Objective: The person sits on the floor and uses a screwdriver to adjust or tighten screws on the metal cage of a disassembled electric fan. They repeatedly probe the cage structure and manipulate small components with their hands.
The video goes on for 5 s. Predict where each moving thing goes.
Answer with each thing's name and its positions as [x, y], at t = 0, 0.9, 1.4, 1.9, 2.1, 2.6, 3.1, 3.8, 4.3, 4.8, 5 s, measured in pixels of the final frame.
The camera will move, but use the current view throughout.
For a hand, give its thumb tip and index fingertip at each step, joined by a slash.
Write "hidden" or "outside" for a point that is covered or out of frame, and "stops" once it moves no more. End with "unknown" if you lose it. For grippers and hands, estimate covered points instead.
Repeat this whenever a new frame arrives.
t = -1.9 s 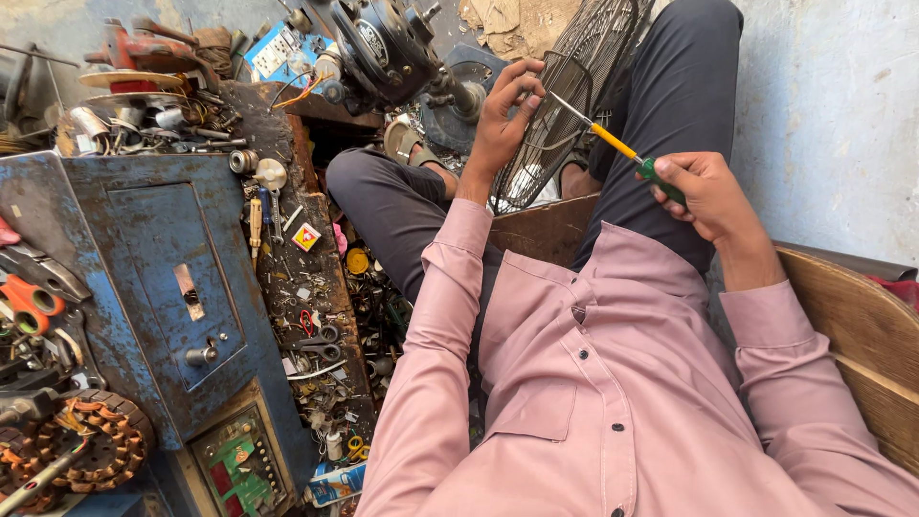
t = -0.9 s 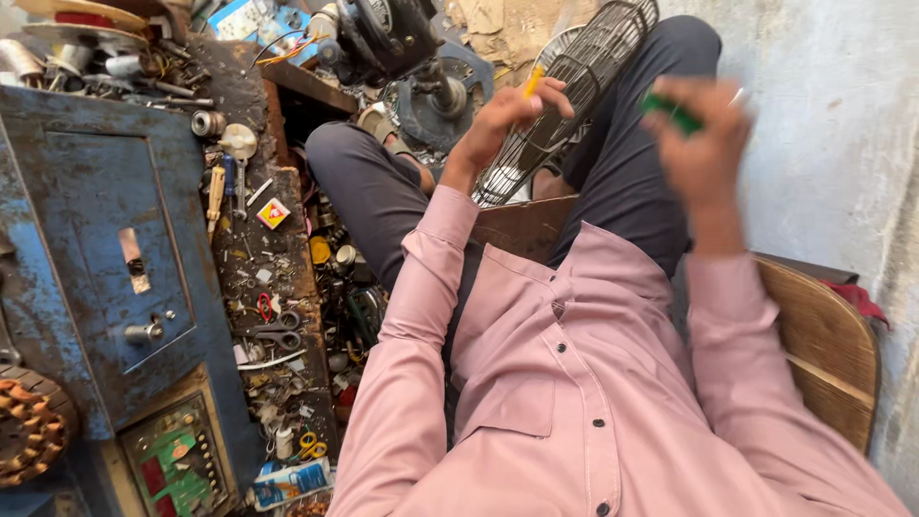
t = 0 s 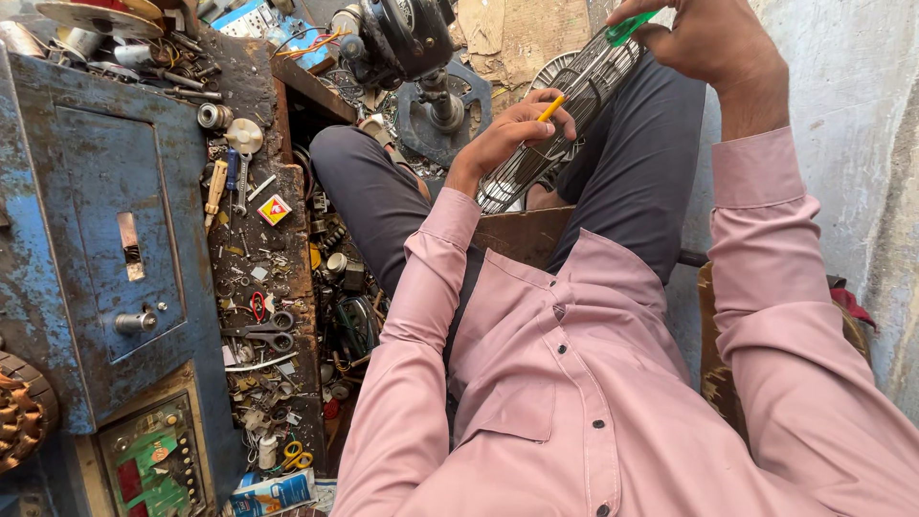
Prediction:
green and yellow screwdriver: [620, 32] [578, 92] [588, 158] [616, 182] [618, 184] [617, 184] [624, 173] stops
metal wire fan cage: [567, 109] [548, 137] [576, 103] [584, 107] [582, 104] [581, 110] [569, 115] [573, 117] [576, 113] stops
left hand: [550, 131]/[564, 141] [559, 131]/[567, 141] [550, 119]/[555, 106] [551, 103]/[557, 97] [552, 104]/[555, 101] stops
right hand: [639, 37]/[619, 21] [608, 84]/[579, 71] [621, 163]/[616, 146] [633, 205]/[633, 186] [632, 206]/[633, 186] [632, 206]/[632, 188] [647, 185]/[644, 194] [640, 191]/[646, 187] [654, 180]/[646, 190] stops

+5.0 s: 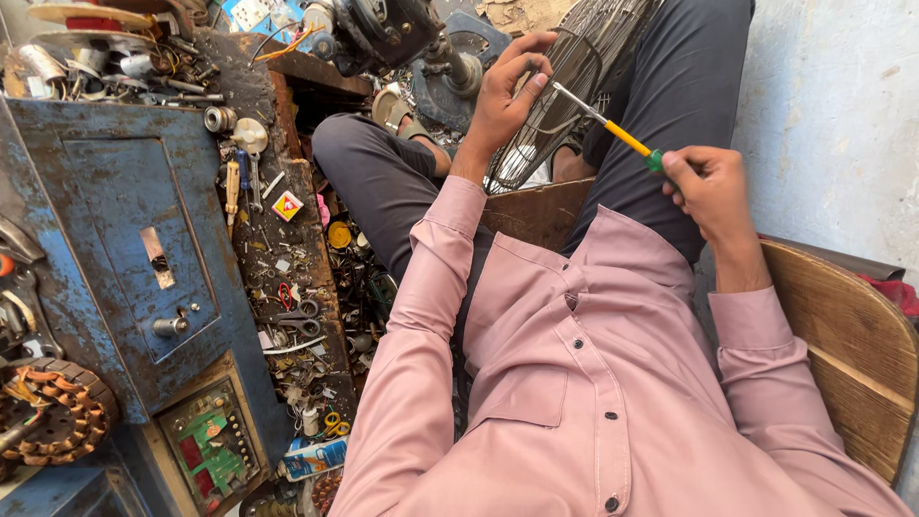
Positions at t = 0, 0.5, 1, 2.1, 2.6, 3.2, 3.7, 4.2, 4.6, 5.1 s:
green and yellow screwdriver: [638, 146] [638, 145] [633, 153] [631, 139] [630, 122] [636, 115] [596, 80] [604, 69] [575, 69] [565, 64]
metal wire fan cage: [574, 80] [573, 84] [574, 86] [586, 51] [584, 60] [587, 45] [591, 38] [579, 48] [585, 41] [583, 40]
left hand: [545, 78]/[544, 78] [546, 76]/[546, 76] [546, 75]/[545, 76] [555, 71]/[558, 64] [556, 61]/[563, 53] [549, 55]/[553, 46] [544, 56]/[544, 54] [543, 51]/[546, 53] [535, 51]/[536, 54] [533, 49]/[533, 56]
right hand: [665, 156]/[660, 169] [666, 158]/[662, 165] [652, 171]/[659, 164] [633, 163]/[647, 150] [642, 129]/[637, 139] [615, 121]/[633, 116] [559, 82]/[571, 71] [569, 72]/[576, 70] [542, 63]/[549, 61] [536, 59]/[540, 51]

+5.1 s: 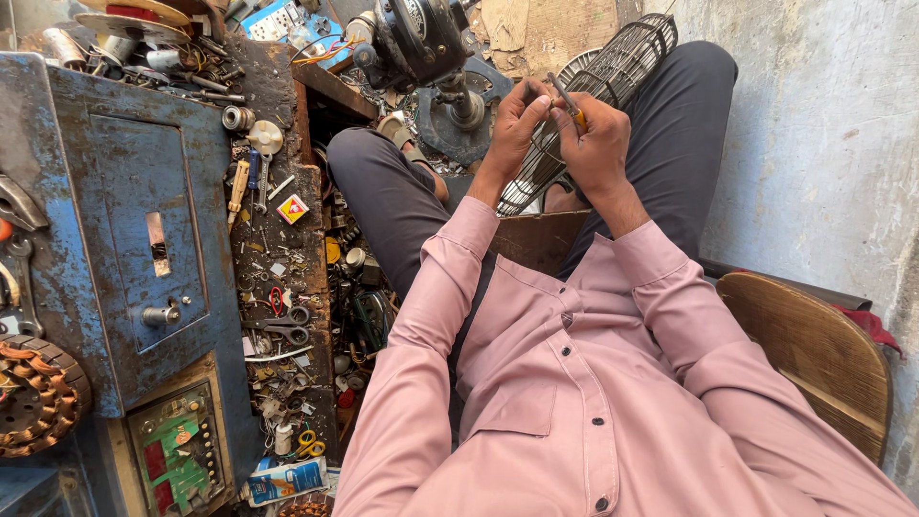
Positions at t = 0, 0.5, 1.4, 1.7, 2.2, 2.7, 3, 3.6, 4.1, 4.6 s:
green and yellow screwdriver: [579, 115] [583, 109] [584, 106] [585, 109] [583, 110] [585, 110] [580, 120] [585, 109] [606, 81] [627, 92]
metal wire fan cage: [595, 98] [596, 98] [595, 97] [594, 98] [593, 99] [591, 99] [591, 100] [592, 97] [555, 131] [562, 140]
left hand: [547, 100]/[547, 106] [551, 104]/[554, 98] [551, 101]/[556, 95] [549, 100]/[554, 95] [548, 99]/[552, 94] [547, 101]/[551, 95] [548, 102]/[552, 94] [547, 100]/[551, 92] [350, 196]/[346, 187] [395, 219]/[381, 199]
right hand: [554, 108]/[558, 101] [562, 107]/[564, 100] [558, 91]/[564, 91] [555, 101]/[562, 96] [553, 103]/[565, 91] [553, 104]/[567, 92] [547, 104]/[561, 94] [567, 90]/[575, 85] [581, 94]/[590, 89] [600, 90]/[609, 88]

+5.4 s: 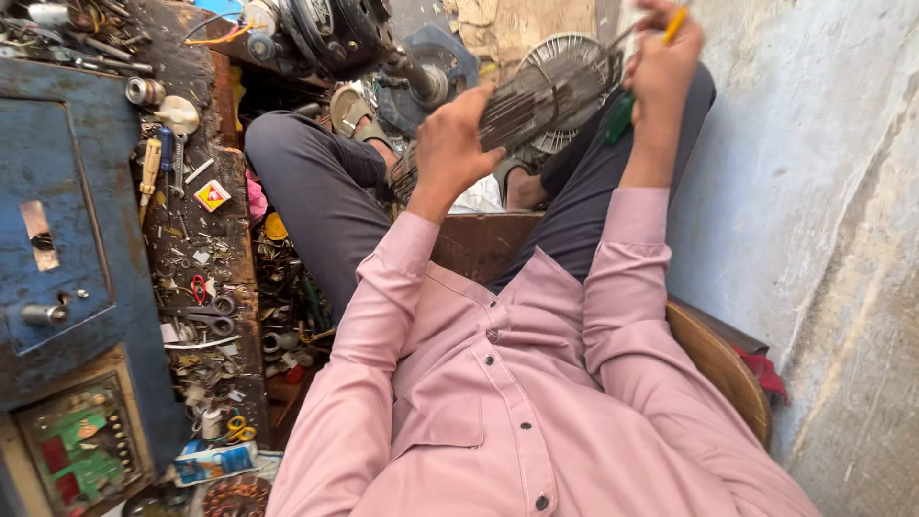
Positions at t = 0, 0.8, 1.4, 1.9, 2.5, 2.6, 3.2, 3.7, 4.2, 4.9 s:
green and yellow screwdriver: [672, 29] [599, 49] [613, 174] [549, 195] [547, 198] [546, 198] [553, 198] [584, 184] [574, 186] [576, 184]
metal wire fan cage: [524, 109] [549, 90] [563, 84] [539, 105] [531, 115] [530, 116] [528, 115] [543, 94] stops
left hand: [501, 147]/[486, 83] [508, 154]/[483, 107] [521, 104]/[523, 80] [496, 102]/[503, 98] [490, 104]/[495, 102] [490, 104]/[496, 103] [492, 109]/[497, 106] [501, 114]/[503, 109] [494, 109]/[497, 105] [495, 107]/[496, 104]
right hand: [643, 33]/[642, 9] [565, 47]/[587, 16] [592, 184]/[564, 182] [559, 239]/[561, 206] [557, 237]/[558, 207] [556, 237]/[558, 207] [579, 218]/[564, 204] [603, 203]/[612, 183] [598, 210]/[595, 208] [606, 202]/[595, 208]

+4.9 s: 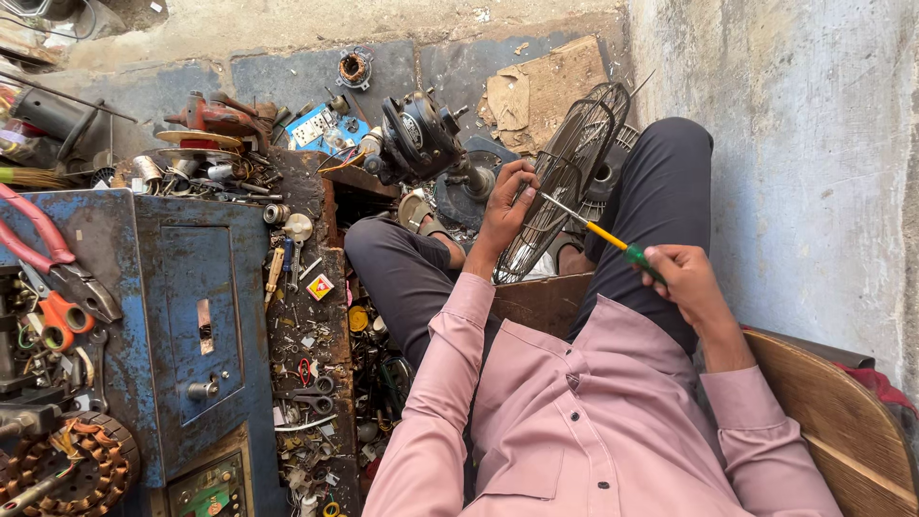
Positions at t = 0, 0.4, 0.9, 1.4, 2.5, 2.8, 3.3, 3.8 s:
right hand: [645, 253]/[637, 260] [651, 248]/[642, 261] [648, 256]/[641, 258] [646, 259]/[643, 262] [643, 263]/[646, 248] [643, 263]/[652, 238] [632, 268]/[642, 245] [635, 260]/[637, 243]

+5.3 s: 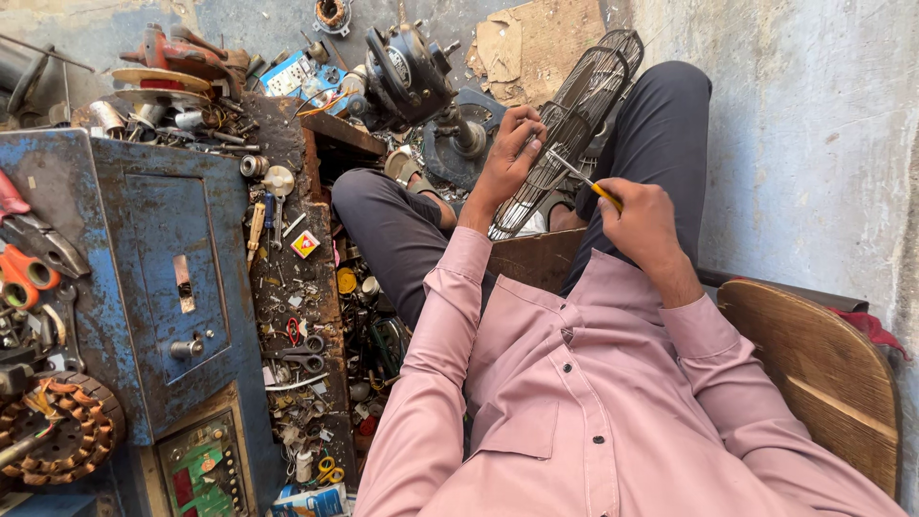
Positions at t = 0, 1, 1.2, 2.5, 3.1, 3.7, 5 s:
green and yellow screwdriver: [607, 197] [585, 155] stops
metal wire fan cage: [569, 132] [575, 128] stops
left hand: [539, 142]/[542, 135] [548, 145]/[550, 137] [551, 142]/[554, 133] [559, 136]/[558, 128] [554, 147]/[551, 140] stops
right hand: [601, 197]/[599, 185] [557, 152]/[565, 150] stops

